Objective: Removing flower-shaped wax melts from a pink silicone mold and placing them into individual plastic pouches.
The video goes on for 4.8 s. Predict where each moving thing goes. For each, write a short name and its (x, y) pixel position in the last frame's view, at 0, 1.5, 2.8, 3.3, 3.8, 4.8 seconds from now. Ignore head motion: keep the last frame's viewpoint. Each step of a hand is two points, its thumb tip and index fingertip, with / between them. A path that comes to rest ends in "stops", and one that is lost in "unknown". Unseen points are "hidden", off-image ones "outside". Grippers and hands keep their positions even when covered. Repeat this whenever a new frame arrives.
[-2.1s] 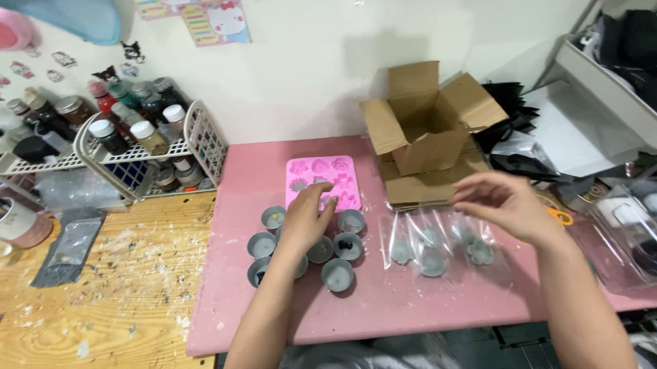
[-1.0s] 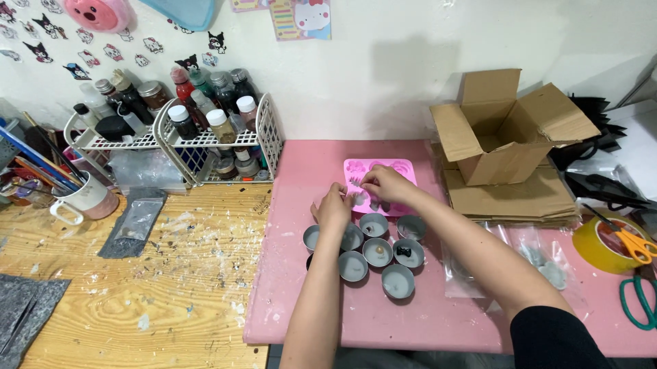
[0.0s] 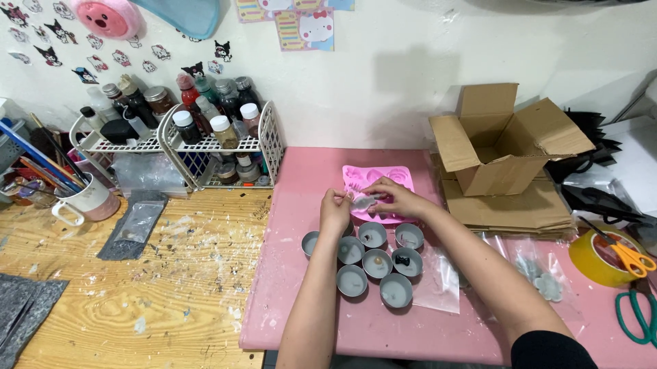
gray blossom wax melt: (363, 202) (381, 190) (424, 190) (427, 191) (434, 184) (433, 187)
left hand: (350, 194)/(345, 197) (353, 190)/(344, 194) (358, 201)/(349, 191) (400, 211)/(402, 200) (403, 198)/(408, 199) (401, 208)/(406, 201)
right hand: (369, 211)/(361, 192) (387, 196)/(381, 183) (426, 192)/(425, 184) (429, 194)/(429, 187) (438, 187)/(437, 181) (437, 188)/(435, 183)

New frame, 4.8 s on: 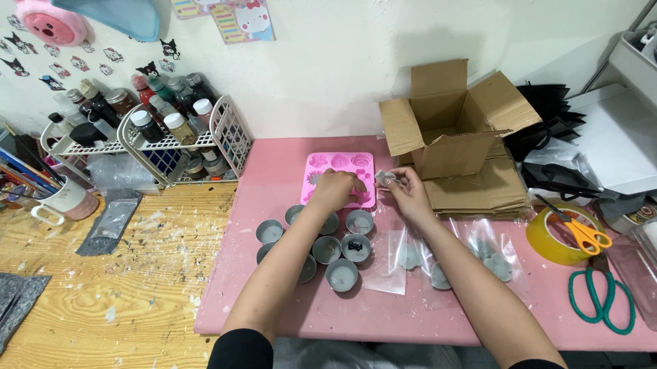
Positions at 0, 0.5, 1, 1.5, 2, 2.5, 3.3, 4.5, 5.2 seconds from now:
gray blossom wax melt: (385, 178) (384, 179) (382, 178) (381, 180) (404, 186) (415, 190) (400, 221) (391, 210) (398, 227)
clear plastic pouch: (385, 262) (385, 262) (385, 262) (385, 262) (385, 262) (384, 272) (390, 215) (386, 199) (402, 223)
left hand: (357, 201)/(361, 194) (363, 196)/(365, 187) (364, 196)/(367, 192) (354, 198)/(358, 196) (387, 244)/(388, 230) (385, 258)/(383, 226) (375, 194)/(363, 183) (371, 191)/(365, 173) (378, 210)/(381, 203)
right hand: (389, 179)/(388, 174) (386, 180)/(386, 175) (385, 181)/(385, 175) (385, 182)/(384, 175) (409, 188)/(405, 178) (420, 192)/(415, 183) (407, 226)/(397, 217) (400, 215)/(392, 203) (405, 233)/(397, 215)

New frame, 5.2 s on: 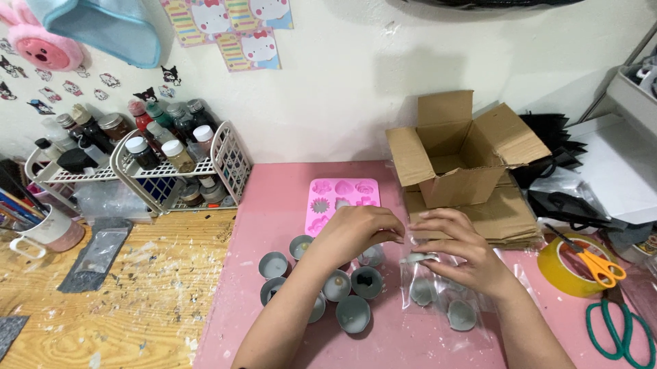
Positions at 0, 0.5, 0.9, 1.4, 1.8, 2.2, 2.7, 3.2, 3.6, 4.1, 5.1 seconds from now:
gray blossom wax melt: (417, 257) (413, 257) (420, 261) (419, 280) (423, 285) (453, 232) (410, 218) (407, 229) (404, 237) (405, 221) (402, 200)
clear plastic pouch: (426, 256) (430, 265) (432, 267) (431, 273) (422, 277) (416, 265) (412, 255) (406, 248) (405, 244) (406, 225) (402, 203)
left hand: (396, 239)/(398, 231) (398, 241)/(401, 236) (408, 248)/(405, 237) (405, 242)/(408, 233) (406, 270)/(407, 258) (398, 250)/(401, 244) (396, 244)/(396, 237) (393, 243)/(397, 235) (394, 230)/(394, 223) (399, 217)/(403, 201) (380, 200)/(376, 190)
right hand: (424, 263)/(417, 245) (418, 269)/(409, 253) (423, 271)/(416, 255) (429, 285)/(417, 271) (435, 289)/(424, 278) (462, 245)/(453, 228) (420, 219)/(414, 203) (407, 230)/(402, 221) (406, 227)/(403, 196) (416, 218)/(412, 201) (423, 208)/(416, 193)

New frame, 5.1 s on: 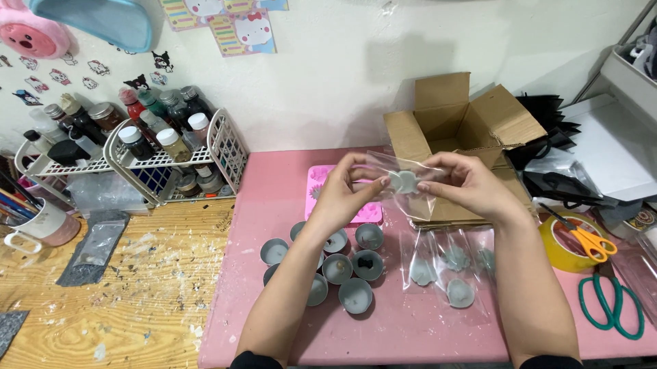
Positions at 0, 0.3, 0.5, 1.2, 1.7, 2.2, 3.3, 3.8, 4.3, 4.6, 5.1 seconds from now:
gray blossom wax melt: (402, 181) (419, 197) (435, 228) (520, 268) (519, 280) (509, 272) stops
clear plastic pouch: (402, 184) (425, 213) (438, 230) (517, 265) (516, 273) (507, 266) stops
clear plastic pouch: hidden hidden hidden hidden hidden hidden (576, 159) (581, 154) (476, 219) (423, 263) (408, 267)
left hand: (380, 181)/(377, 173) (396, 203)/(400, 158) (423, 224)/(421, 181) (455, 287)/(454, 268) (469, 332)/(476, 317) (464, 322)/(485, 305) (357, 211)/(350, 204) (335, 211)/(322, 204) (331, 208)/(314, 192) (326, 212)/(309, 205) (323, 199)/(312, 198)
right hand: (423, 189)/(416, 175) (434, 204)/(416, 196) (448, 238)/(431, 238) (529, 287)/(528, 281) (518, 301)/(544, 284) (497, 298)/(527, 273) (572, 165)/(593, 142) (605, 141)/(605, 140) (492, 233)/(491, 218) (428, 285)/(427, 273) (374, 215)/(365, 203)

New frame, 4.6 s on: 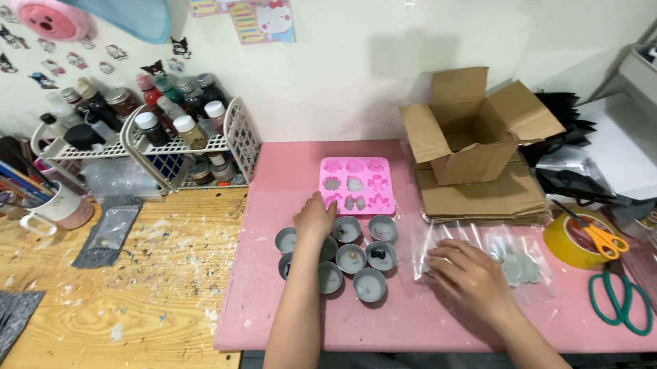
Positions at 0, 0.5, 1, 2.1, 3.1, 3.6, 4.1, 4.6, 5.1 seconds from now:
gray sunflower wax melt: (332, 183) (332, 183) (339, 175) (340, 177) (354, 157) (356, 159) (360, 158) (383, 206) (411, 206)
clear plastic pouch: (431, 254) (406, 261) stops
left hand: (335, 204)/(318, 197) (331, 191)/(320, 190) (334, 173)/(330, 178) (330, 172)/(327, 176) (331, 174)/(327, 180) (340, 179)/(328, 190) (337, 176)/(319, 171) (370, 194)/(373, 203) (391, 210)/(388, 195)
right hand: (434, 276)/(434, 264) (383, 207)/(375, 195) (342, 191)/(341, 165) (342, 193)/(343, 166) (360, 158)/(357, 158) (362, 159)/(357, 163) (368, 160)/(361, 161) (396, 214)/(387, 202) (418, 209)/(414, 201)

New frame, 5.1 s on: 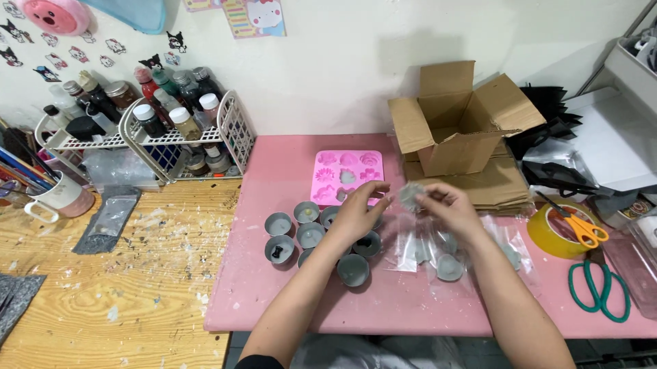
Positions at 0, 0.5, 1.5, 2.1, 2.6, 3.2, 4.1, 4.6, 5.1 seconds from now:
gray sunflower wax melt: (412, 197) (437, 181) (422, 214) (433, 204) (429, 228) (434, 229) (436, 231) (440, 229) (418, 185)
clear plastic pouch: (400, 249) (412, 245) (412, 211) (419, 209) (436, 235) (439, 232) (440, 231) stops
left hand: (392, 201)/(389, 185) (389, 219)/(392, 213) (384, 201)/(378, 194) (386, 205)/(388, 203) (409, 219)/(410, 215) (415, 221)/(416, 213) (415, 220)/(413, 210) (415, 224)/(412, 217) (416, 228)/(412, 219)
right hand: (419, 200)/(415, 193) (447, 183)/(444, 178) (434, 215)/(428, 207) (443, 209)/(438, 199) (429, 237)/(416, 222) (435, 235)/(425, 223) (440, 235)/(425, 222) (451, 235)/(441, 223) (435, 186)/(428, 173)

